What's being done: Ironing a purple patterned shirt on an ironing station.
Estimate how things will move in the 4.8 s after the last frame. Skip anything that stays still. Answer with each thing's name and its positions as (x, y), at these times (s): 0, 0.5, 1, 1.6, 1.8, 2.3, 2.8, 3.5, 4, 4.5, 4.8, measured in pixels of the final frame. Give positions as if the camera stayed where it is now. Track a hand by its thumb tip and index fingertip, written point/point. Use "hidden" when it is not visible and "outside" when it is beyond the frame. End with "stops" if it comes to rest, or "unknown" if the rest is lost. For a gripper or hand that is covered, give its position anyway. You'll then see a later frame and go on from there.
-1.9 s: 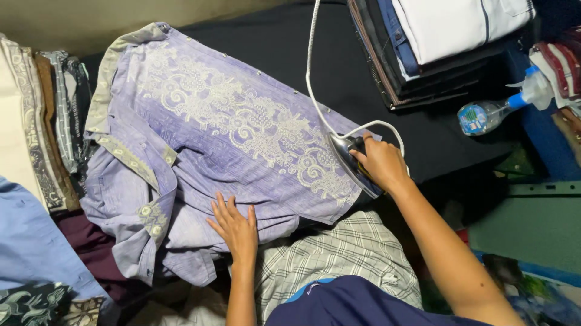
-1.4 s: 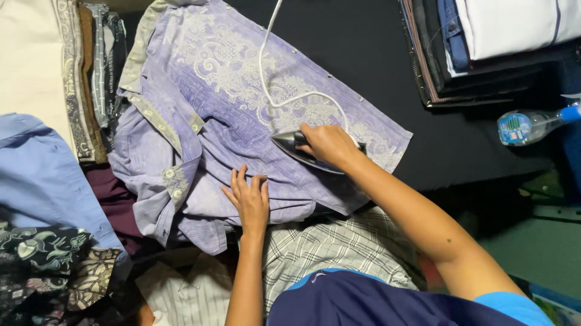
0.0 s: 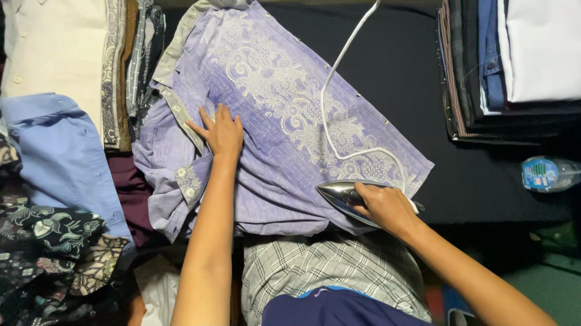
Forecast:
black and silver corded iron: (356, 201) (351, 194) (291, 145) (313, 172) (334, 191) (341, 187) (283, 125) (277, 129) (350, 192) (325, 155) (320, 138)
left hand: (238, 118)/(226, 107) (233, 113)/(226, 110) (225, 117)/(220, 115) (244, 120)/(237, 103) (234, 100)/(233, 89) (221, 86)/(209, 71) (211, 80)/(199, 68) (211, 79)/(200, 67) (226, 78)/(206, 61) (270, 180)/(246, 164) (261, 188)/(241, 173)
right hand: (361, 207)/(358, 189) (350, 196)/(354, 181) (281, 141)/(286, 128) (309, 170)/(312, 155) (333, 193)/(336, 176) (337, 185)/(352, 179) (276, 121)/(282, 110) (272, 127)/(274, 110) (352, 197)/(359, 185) (319, 145)/(333, 138) (313, 129)/(324, 118)

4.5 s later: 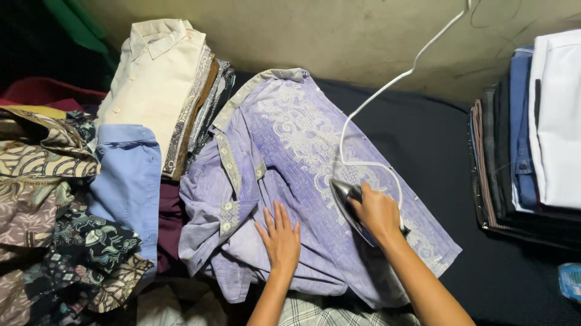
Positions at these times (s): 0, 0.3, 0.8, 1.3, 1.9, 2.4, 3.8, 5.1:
black and silver corded iron: (357, 210) (353, 194) (371, 278) (438, 268) (404, 262) (335, 217) (337, 174) (312, 171)
left hand: (299, 224)/(281, 205) (290, 230)/(274, 213) (291, 230)/(277, 212) (292, 229)/(279, 211) (291, 229)/(277, 211) (291, 232)/(277, 214) (300, 118)/(304, 104) (294, 201)/(290, 183)
right hand: (352, 200)/(366, 195) (348, 184)/(359, 176) (371, 285)/(376, 262) (443, 256)/(465, 256) (403, 255)/(418, 243) (333, 215)/(339, 202) (334, 165)/(348, 160) (307, 170)/(315, 160)

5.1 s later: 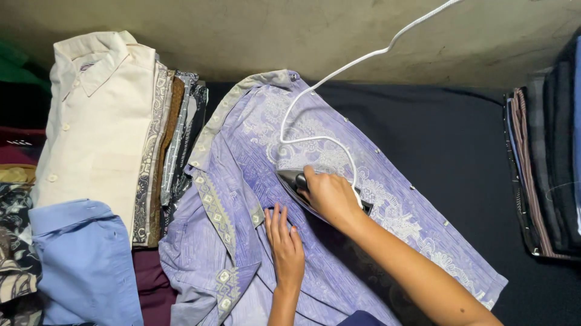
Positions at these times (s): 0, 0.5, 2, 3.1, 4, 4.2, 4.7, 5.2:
black and silver corded iron: (311, 193) (300, 128) (294, 177) (408, 267) (348, 169) (357, 198) (373, 197) (400, 249)
left hand: (293, 230)/(286, 208) (291, 229)/(278, 210) (282, 226)/(268, 207) (276, 221)/(267, 202) stops
right hand: (305, 192)/(314, 179) (289, 115)/(300, 100) (283, 171)/(293, 158) (405, 258)/(422, 246) (350, 137)/(360, 128) (362, 169)/(370, 161) (383, 169)/(393, 162) (411, 224)/(419, 221)

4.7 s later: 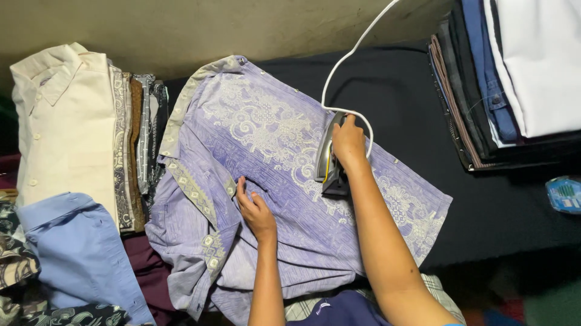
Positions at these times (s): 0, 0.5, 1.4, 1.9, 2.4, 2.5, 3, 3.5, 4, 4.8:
black and silver corded iron: (335, 155) (366, 194) (411, 225) (434, 227) (371, 238) (348, 228) (275, 179) (365, 256) (376, 248) (270, 186)
left hand: (253, 195)/(241, 179) (252, 195)/(240, 180) (254, 193)/(246, 177) (257, 194)/(249, 178) (243, 203)/(234, 203) (243, 204)/(233, 205) (237, 203)/(232, 196) (263, 208)/(263, 192) (250, 184)/(243, 168) (238, 192)/(243, 199)
right hand: (336, 127)/(346, 120) (369, 169)/(378, 166) (421, 200)/(426, 195) (436, 210)/(445, 200) (368, 238)/(366, 219) (343, 225)/(341, 210) (265, 172)/(264, 153) (369, 261)/(360, 237) (377, 248)/(376, 227) (260, 181)/(257, 163)

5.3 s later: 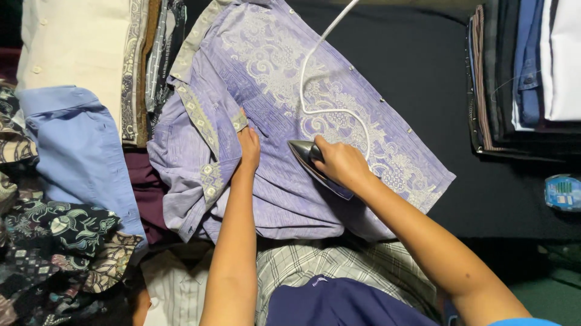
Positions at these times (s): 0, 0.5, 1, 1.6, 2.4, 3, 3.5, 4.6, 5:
black and silver corded iron: (320, 168) (379, 221) (328, 163) (298, 70) (373, 157) (434, 190) (389, 209) (326, 178) (356, 116)
right hand: (319, 164)/(321, 145) (386, 232)/(380, 207) (326, 162)/(328, 146) (291, 53)/(299, 35) (371, 144)/(384, 130) (442, 172)/(460, 166) (389, 212)/(390, 192) (324, 176)/(321, 157) (352, 99)/(366, 83)

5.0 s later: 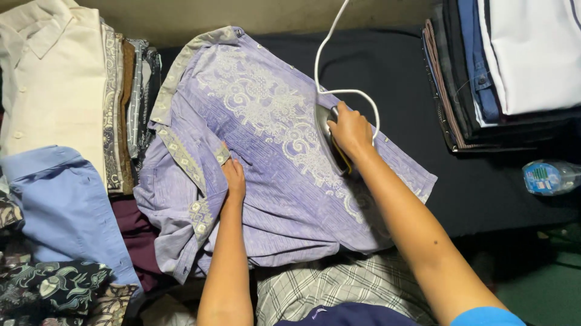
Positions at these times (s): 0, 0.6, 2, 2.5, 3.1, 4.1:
black and silver corded iron: (337, 139) (336, 136) (340, 172) (297, 114) (244, 131) (361, 222)
right hand: (331, 125)/(341, 108) (335, 113)/(351, 103) (329, 153)/(343, 140) (290, 95)/(299, 82) (233, 119)/(233, 105) (360, 223)/(360, 204)

